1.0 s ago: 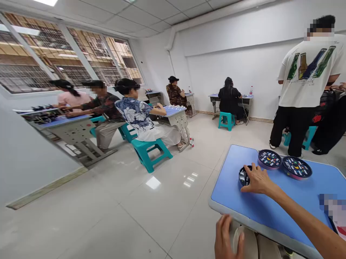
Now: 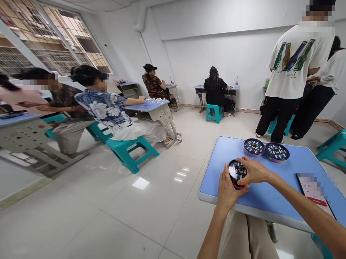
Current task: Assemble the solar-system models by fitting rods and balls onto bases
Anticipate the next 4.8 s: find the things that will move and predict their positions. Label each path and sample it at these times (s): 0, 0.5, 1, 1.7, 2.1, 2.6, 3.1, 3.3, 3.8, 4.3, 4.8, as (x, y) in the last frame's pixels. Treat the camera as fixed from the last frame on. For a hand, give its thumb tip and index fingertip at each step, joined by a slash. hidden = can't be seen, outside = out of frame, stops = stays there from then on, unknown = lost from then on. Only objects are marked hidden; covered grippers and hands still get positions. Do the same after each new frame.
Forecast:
black printed round lid base: (237, 171) (256, 167) (257, 178) (254, 176) (255, 176) (257, 174) (263, 172) stops
clear round tub of planet parts: (237, 182) (234, 177) (231, 180) stops
left hand: (246, 191)/(225, 164) (239, 190)/(223, 166) (235, 191)/(220, 167) (232, 192)/(217, 170) (233, 192)/(216, 169) (234, 192)/(217, 168) (234, 191)/(217, 168) stops
right hand: (239, 184)/(235, 163) (254, 178)/(253, 158) (256, 191)/(256, 168) (253, 190)/(252, 167) (254, 189)/(253, 167) (255, 187)/(255, 166) (242, 170)/(241, 171) (233, 172)/(233, 175) (234, 174)/(232, 177) (236, 169)/(235, 173) (237, 169)/(236, 173)

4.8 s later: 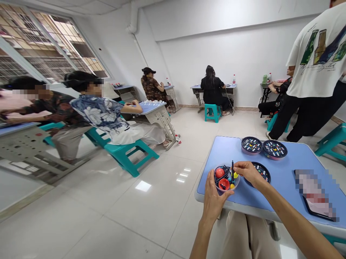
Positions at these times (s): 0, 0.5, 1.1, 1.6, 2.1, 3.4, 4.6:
short black center post: (232, 170) (233, 167) (236, 171) (261, 166) (258, 165) (254, 168) hidden
left hand: (230, 189)/(212, 169) (227, 185)/(219, 170) (230, 185)/(233, 180) (258, 187)/(254, 177) (257, 184)/(248, 171) (260, 183)/(247, 167) (260, 193)/(252, 177)
right hand: (233, 169)/(233, 173) (232, 165)/(233, 169) (232, 176)/(232, 178) (258, 169)/(258, 170) (256, 169)/(255, 171) (257, 170)/(255, 172) (248, 167)/(245, 170)

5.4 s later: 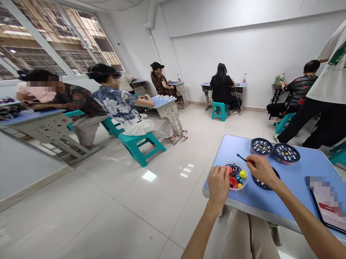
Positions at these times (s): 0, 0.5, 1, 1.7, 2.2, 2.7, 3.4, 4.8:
straight black arm with ring end: (243, 158) (250, 167) (251, 162) (250, 181) (247, 191) (235, 184) (241, 196) (246, 201)
thin curved black rod: hidden hidden (235, 158) (240, 179) (240, 192) (236, 182) (250, 194) (254, 194)
left hand: (226, 170)/(228, 168) (233, 163)/(235, 167) (227, 164)/(232, 162) (243, 189)/(243, 182) (246, 199)/(248, 197) (241, 182)/(240, 187) (245, 189)/(243, 189) (247, 192)/(245, 197)
right hand: (248, 163)/(245, 166) (254, 174)/(253, 176) (251, 168)/(251, 171) (249, 182)/(248, 190) (250, 192)/(248, 198) (243, 187)/(239, 189) (256, 190)/(256, 192) (263, 197)/(254, 189)

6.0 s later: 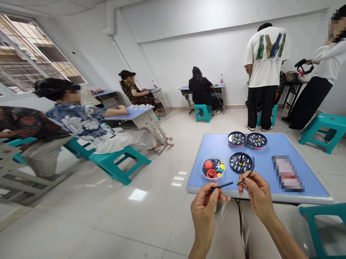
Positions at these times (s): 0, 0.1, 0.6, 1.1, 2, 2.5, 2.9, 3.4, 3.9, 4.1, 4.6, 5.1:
straight black arm with ring end: (222, 186) (222, 186) (220, 187) (217, 190) (220, 187) (221, 187) (228, 181) (242, 152) (243, 152) (244, 151) (244, 150) (242, 156)
thin curved black rod: (250, 172) (254, 172) (251, 172) (248, 174) (248, 173) (247, 174) (251, 170) (256, 148) (256, 147) (256, 146) (256, 146) (255, 149)
left hand: (217, 189)/(216, 186) (216, 190)/(216, 187) (215, 192)/(214, 188) (212, 194)/(213, 191) (215, 191)/(215, 188) (216, 191)/(217, 187) (227, 183)/(226, 181) (241, 155)/(241, 150) (241, 153)/(242, 152) (242, 152)/(243, 151) (242, 152)/(243, 151) (240, 157)/(241, 157)
right hand: (244, 177)/(243, 179) (244, 177)/(242, 178) (244, 175)/(242, 177) (242, 177)/(239, 180) (240, 177)/(238, 183) (240, 178)/(238, 182) (242, 173)/(240, 178) (251, 147)/(250, 150) (250, 148)/(249, 149) (250, 146)/(249, 148) (250, 146)/(249, 150) (246, 150)/(248, 153)

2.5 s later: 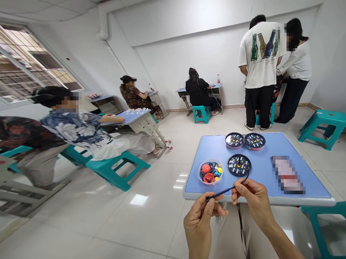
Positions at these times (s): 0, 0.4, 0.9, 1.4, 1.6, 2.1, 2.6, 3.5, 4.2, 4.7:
straight black arm with ring end: (217, 195) (226, 187) (240, 155) (241, 154) (242, 153) (242, 152) (241, 159) (244, 161) stops
thin curved black rod: (244, 180) (249, 175) (254, 150) (254, 149) (254, 148) (255, 148) (253, 151) (254, 153) stops
left hand: (212, 199)/(213, 194) (223, 189)/(223, 186) (239, 158)/(238, 153) (239, 156)/(241, 154) (240, 155)/(241, 153) (240, 155)/(242, 154) (239, 159)/(240, 159) (239, 166)/(239, 161) (193, 176)/(198, 174) (203, 167)/(207, 163)
right hand: (237, 184)/(235, 189) (239, 178)/(237, 183) (248, 149)/(248, 152) (248, 150)/(248, 151) (247, 149)/(248, 150) (247, 148)/(247, 151) (244, 152)/(246, 154) (249, 157)/(251, 162) (213, 169)/(211, 173) (211, 163)/(208, 167)

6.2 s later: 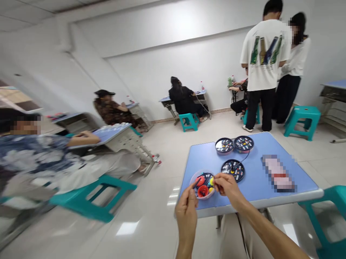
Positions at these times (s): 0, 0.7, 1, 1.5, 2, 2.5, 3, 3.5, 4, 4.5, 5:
straight black arm with ring end: (192, 187) (213, 189) (213, 188) (222, 200) (219, 199) (220, 199) (219, 200) (221, 204) (221, 201) (221, 198) (222, 197)
thin curved black rod: (212, 175) (223, 191) (226, 187) (234, 189) (232, 191) (232, 189) (236, 182) (246, 171) stops
left hand: (192, 189)/(195, 184) (210, 189)/(213, 187) (209, 190)/(210, 184) (222, 203)/(224, 199) (225, 199)/(225, 196) (223, 200)/(221, 194) (220, 204)/(221, 200) (221, 207)/(221, 204) (222, 205)/(222, 202) (221, 201)/(221, 198) (222, 200)/(222, 198)
right hand: (214, 181)/(213, 185) (225, 194)/(227, 200) (228, 194)/(232, 202) (233, 192)/(230, 194) (231, 193)/(229, 196) (231, 191)/(228, 194) (235, 188)/(231, 189) (240, 182)/(238, 182) stops

